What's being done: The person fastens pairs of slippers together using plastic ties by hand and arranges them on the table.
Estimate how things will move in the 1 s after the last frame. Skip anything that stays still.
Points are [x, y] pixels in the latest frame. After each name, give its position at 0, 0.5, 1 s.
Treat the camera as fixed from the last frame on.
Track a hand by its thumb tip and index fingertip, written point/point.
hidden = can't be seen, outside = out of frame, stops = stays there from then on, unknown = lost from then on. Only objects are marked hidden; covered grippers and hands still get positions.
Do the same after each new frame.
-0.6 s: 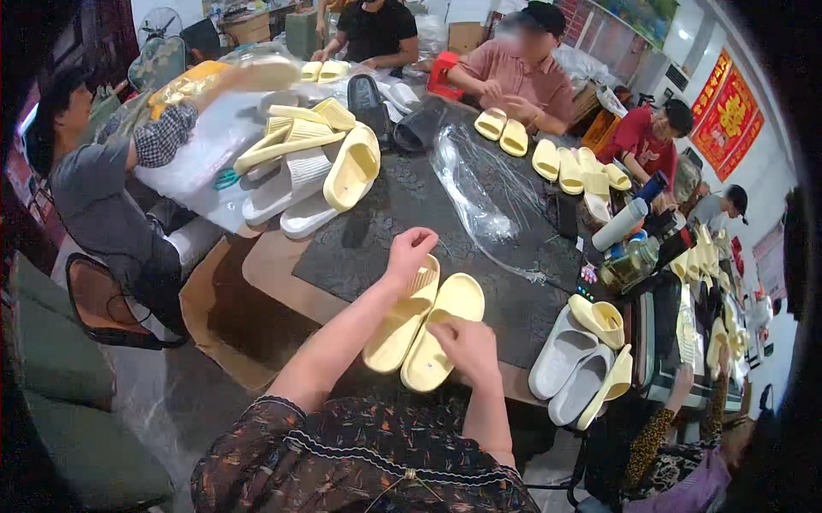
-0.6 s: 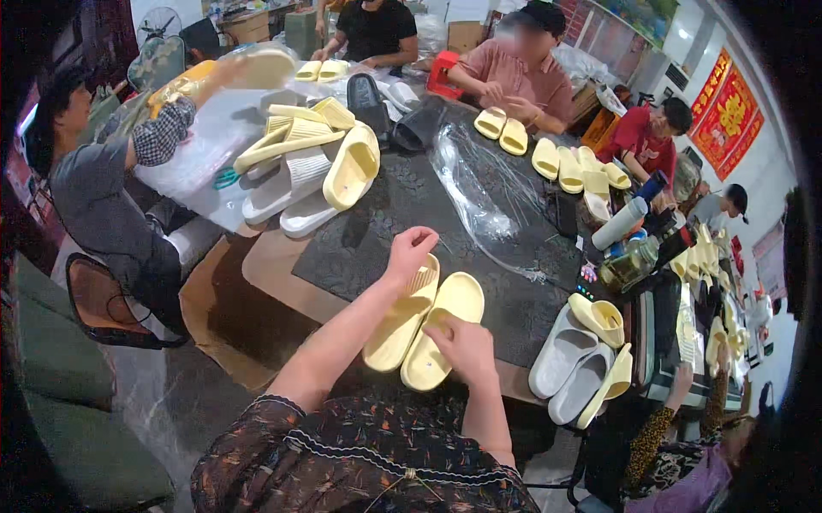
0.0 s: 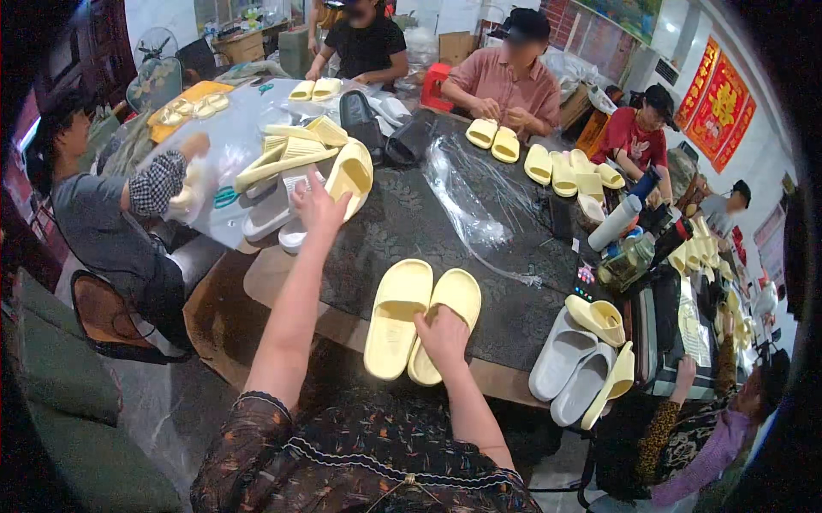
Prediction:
yellow slipper: [349, 177] [329, 129] [410, 181]
left hand: [339, 188]/[310, 167] [323, 179]/[321, 167] [393, 255]/[387, 226]
right hand: [418, 314]/[435, 318] [415, 314]/[433, 319] [454, 326]/[467, 329]

